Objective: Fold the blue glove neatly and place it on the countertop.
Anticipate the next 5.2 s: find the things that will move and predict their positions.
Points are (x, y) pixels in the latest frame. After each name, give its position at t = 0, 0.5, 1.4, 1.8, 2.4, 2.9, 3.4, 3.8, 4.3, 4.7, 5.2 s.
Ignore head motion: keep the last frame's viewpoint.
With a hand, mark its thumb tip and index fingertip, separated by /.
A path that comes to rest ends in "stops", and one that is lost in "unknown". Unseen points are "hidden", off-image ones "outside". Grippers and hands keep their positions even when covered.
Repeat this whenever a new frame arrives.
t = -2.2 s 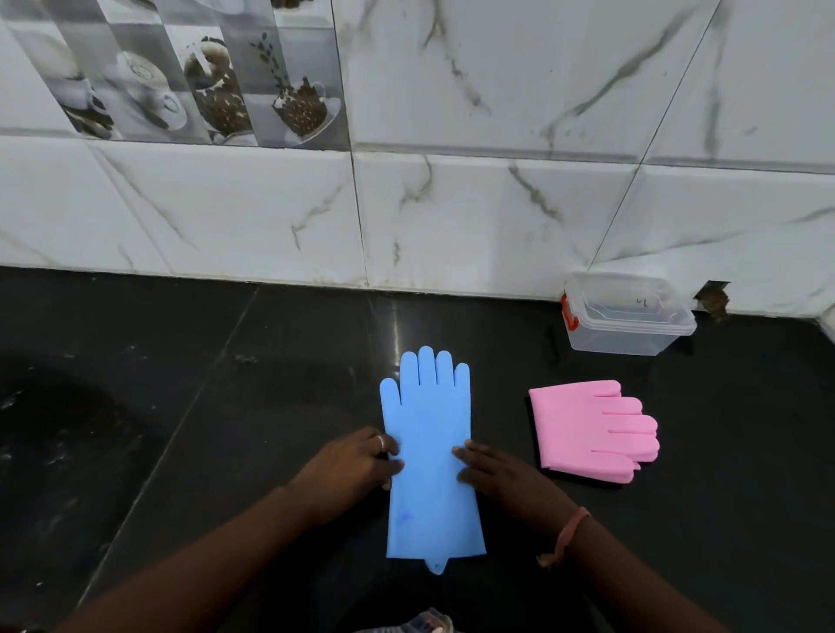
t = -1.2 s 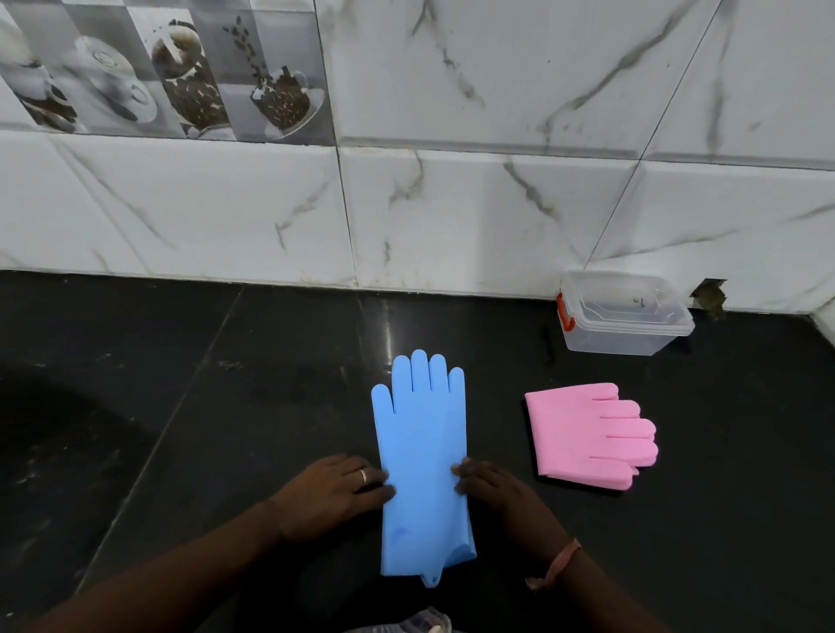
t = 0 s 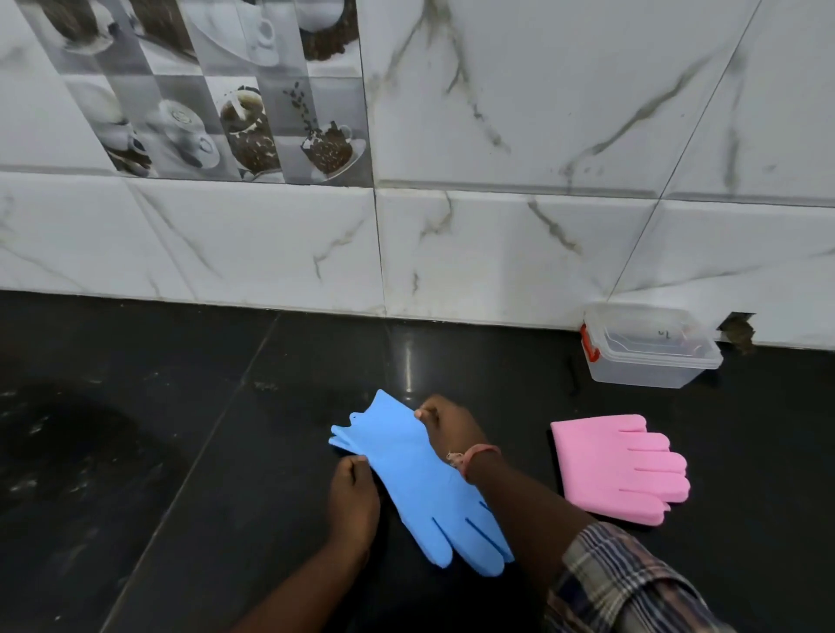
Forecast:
blue rubber gloves: (424, 486) (421, 489) (426, 488) (420, 489) (413, 487) (409, 486) (417, 480) (449, 463) (465, 494) (472, 486) (450, 516)
left hand: (362, 462)/(378, 467) (355, 464)/(367, 475) (415, 483)/(408, 440) (388, 461)/(387, 423) (347, 469)/(323, 454) (339, 452)/(335, 462) (375, 434)/(365, 451) (491, 495)/(492, 486) (451, 495)/(440, 450) (466, 510)/(455, 467) (439, 487)/(443, 482)
right hand: (423, 413)/(425, 424) (461, 496)/(476, 482) (439, 473)/(467, 446) (440, 471)/(469, 442) (439, 475)/(465, 442) (425, 472)/(450, 438) (407, 462)/(424, 434) (484, 455)/(458, 470) (484, 496)/(494, 484) (482, 499)/(491, 482) (482, 513)/(496, 497)

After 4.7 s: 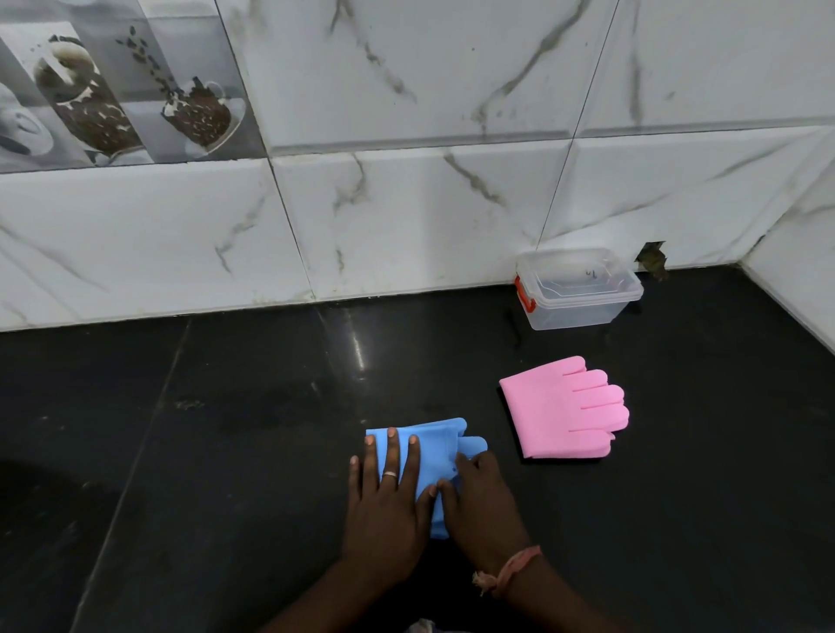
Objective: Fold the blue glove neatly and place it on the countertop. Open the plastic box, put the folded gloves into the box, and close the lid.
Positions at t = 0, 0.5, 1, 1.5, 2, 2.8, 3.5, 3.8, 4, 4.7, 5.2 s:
blue rubber gloves: (433, 459) (417, 495) (441, 402) (442, 428) stops
clear plastic box: (577, 301) (577, 301) (577, 301) (577, 301) (572, 297) (392, 619) outside (410, 630) (421, 622) (444, 588) (426, 580)
clear plastic lid: (578, 275) (578, 275) (578, 275) (578, 275) (566, 278) (391, 583) (402, 581) (410, 570) (421, 577) (441, 541) (421, 506)
left hand: (430, 487)/(413, 446) (399, 472)/(403, 465) (412, 431)/(421, 415) (406, 469)/(413, 447) (380, 496)/(395, 478) (296, 554)/(329, 536) (273, 540)/(352, 526) (277, 536)/(344, 530) (286, 535)/(341, 543) (356, 552)/(360, 525) (356, 545)/(355, 517)
right hand: (444, 472)/(450, 453) (446, 487)/(457, 467) (467, 432)/(470, 403) (532, 327)/(532, 322) (542, 299)/(537, 303) outside/(332, 504) outside/(317, 526) outside/(328, 530) (373, 590)/(343, 513) (352, 507)/(358, 484) (386, 423)/(374, 431)

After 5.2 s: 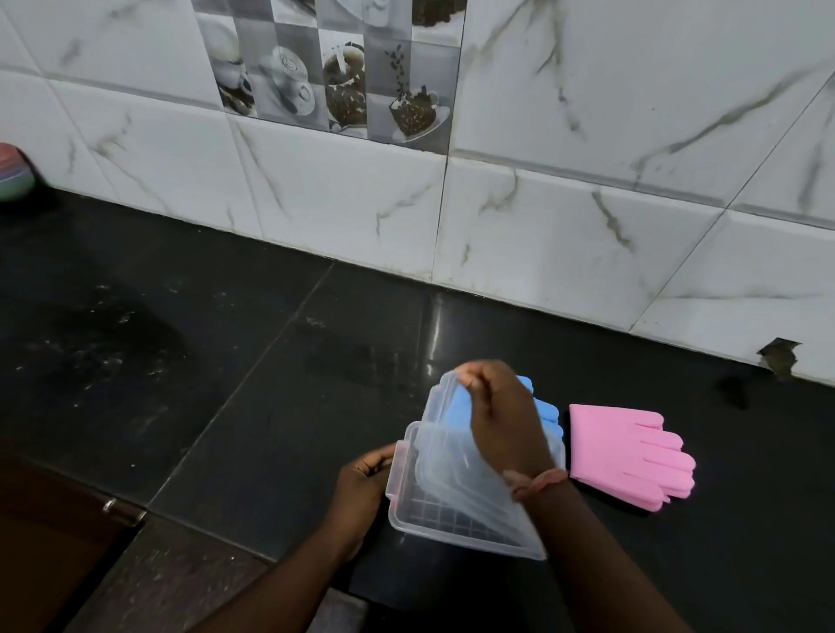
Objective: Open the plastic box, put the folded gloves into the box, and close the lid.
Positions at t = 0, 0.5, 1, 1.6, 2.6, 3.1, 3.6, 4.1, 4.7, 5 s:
blue rubber gloves: (538, 412) (538, 412) (490, 414) (520, 407) (488, 462) (465, 472) (479, 482) (485, 473) (499, 477) (498, 485)
clear plastic box: (466, 496) (463, 500) (476, 493) (471, 501) (493, 503) stops
clear plastic lid: (476, 450) (387, 357) (397, 372) stops
left hand: (409, 468)/(414, 449) (413, 460)/(420, 458) (412, 464)/(420, 455) (419, 456)/(420, 459) (465, 429)/(465, 408) (460, 457)/(482, 463) (460, 467)/(451, 437) (466, 455)/(456, 426) (479, 467)/(466, 423) (455, 462)/(460, 421)
right hand: (473, 374)/(461, 378) (396, 398)/(387, 396) (489, 383)/(507, 363) (505, 398)/(506, 384) (496, 450)/(502, 432) (490, 504)/(473, 497) (478, 535)/(459, 522) (489, 507)/(482, 507) (504, 542)/(484, 521) (496, 534)/(465, 515)

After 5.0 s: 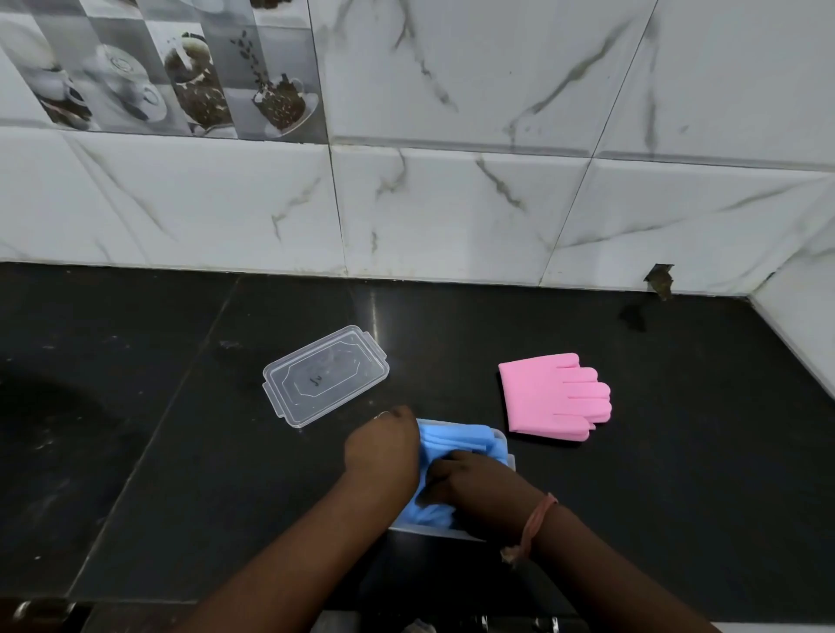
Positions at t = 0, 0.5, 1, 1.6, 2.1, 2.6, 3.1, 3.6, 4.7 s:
blue rubber gloves: (441, 459) (436, 473) (432, 488) (435, 486) (441, 470) (454, 475) stops
pink rubber gloves: (553, 395) (553, 395) (553, 395) (553, 395) (553, 395) (567, 382) (562, 384) (567, 325) (445, 465)
left hand: (398, 449)/(396, 407) (387, 450)/(404, 402) (414, 468)/(425, 463) (409, 486)/(431, 445) (421, 461)/(431, 448) (435, 425)/(434, 433) (458, 402)/(463, 415) (460, 383)/(470, 387) (425, 422)/(422, 425)
right hand: (449, 505)/(419, 496) (437, 510)/(434, 493) (450, 492)/(438, 458) (447, 477)/(452, 455) (431, 489)/(436, 465) (544, 371)/(552, 382) (540, 389)/(568, 387) (536, 336)/(555, 327) (479, 446)/(494, 436)

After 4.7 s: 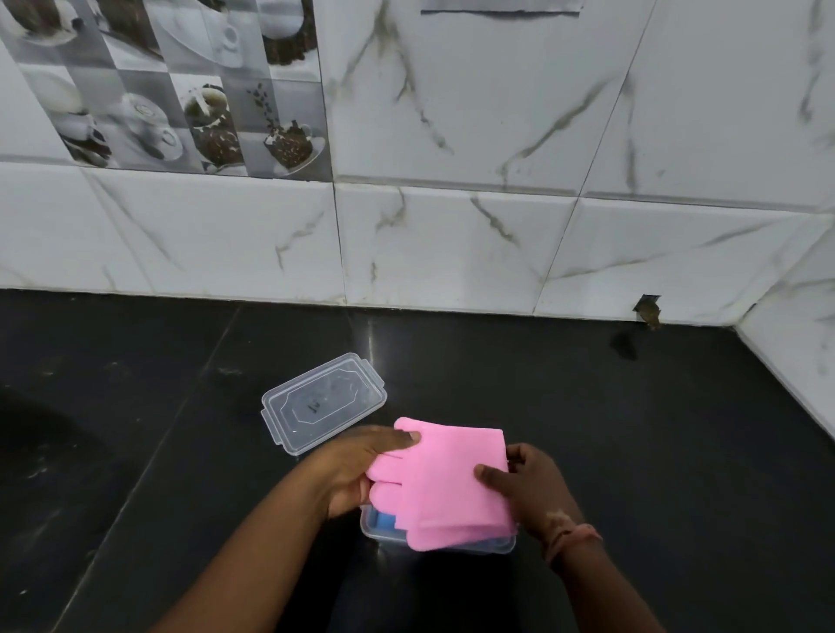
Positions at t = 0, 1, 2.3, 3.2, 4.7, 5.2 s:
pink rubber gloves: (444, 483) (450, 499) (441, 513) (447, 510) (435, 459) (448, 456)
clear plastic box: (437, 525) (437, 525) (437, 525) (437, 525) (446, 463) (453, 456)
left hand: (422, 448)/(420, 452) (432, 463)/(435, 433) (400, 509)/(405, 502) (422, 515)/(424, 467) (399, 443)/(418, 412) (388, 422)/(396, 421)
right hand: (475, 473)/(490, 463) (473, 485)/(465, 437) (459, 492)/(461, 496) (462, 539)/(434, 479) (450, 464)/(449, 440) (412, 460)/(405, 462)

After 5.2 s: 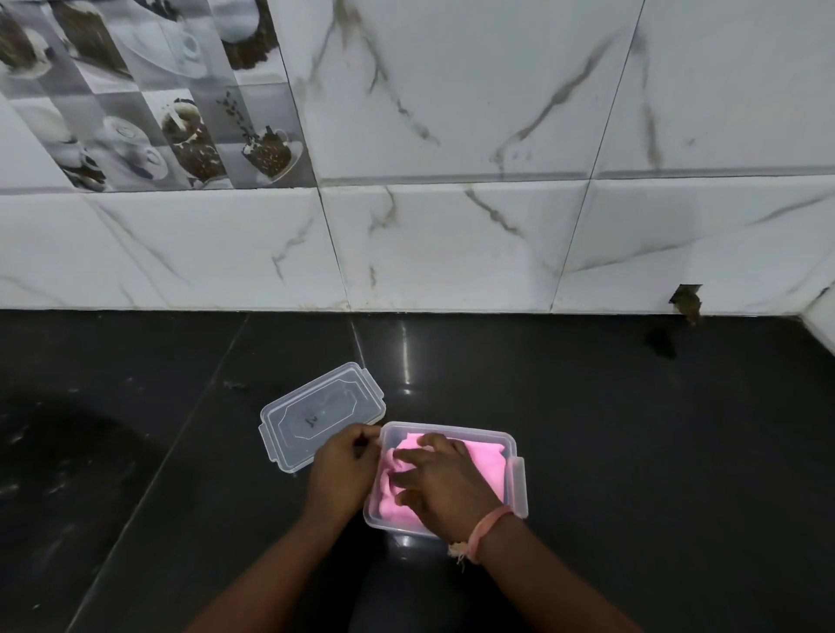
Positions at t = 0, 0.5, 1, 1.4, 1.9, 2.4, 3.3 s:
pink rubber gloves: (444, 478) (428, 447) (427, 445) (427, 445) (427, 445) (429, 441) (430, 336)
clear plastic box: (445, 480) (429, 452) (422, 452) (422, 452) (428, 448) (430, 449) (430, 344)
clear plastic lid: (321, 415) (320, 409) (307, 351) (427, 423) (430, 441) (432, 443) (432, 341)
left hand: (376, 442)/(386, 440) (317, 437)/(311, 423) (269, 369)/(275, 379) (392, 339)/(375, 381) (383, 390)/(391, 373) (376, 392)/(387, 389) (385, 327)/(385, 330)
right hand: (397, 487)/(394, 485) (392, 454)/(388, 447) (461, 402)/(453, 399) (488, 364)/(482, 375) (497, 412)/(500, 414) (492, 412)/(495, 404) (487, 319)/(480, 328)

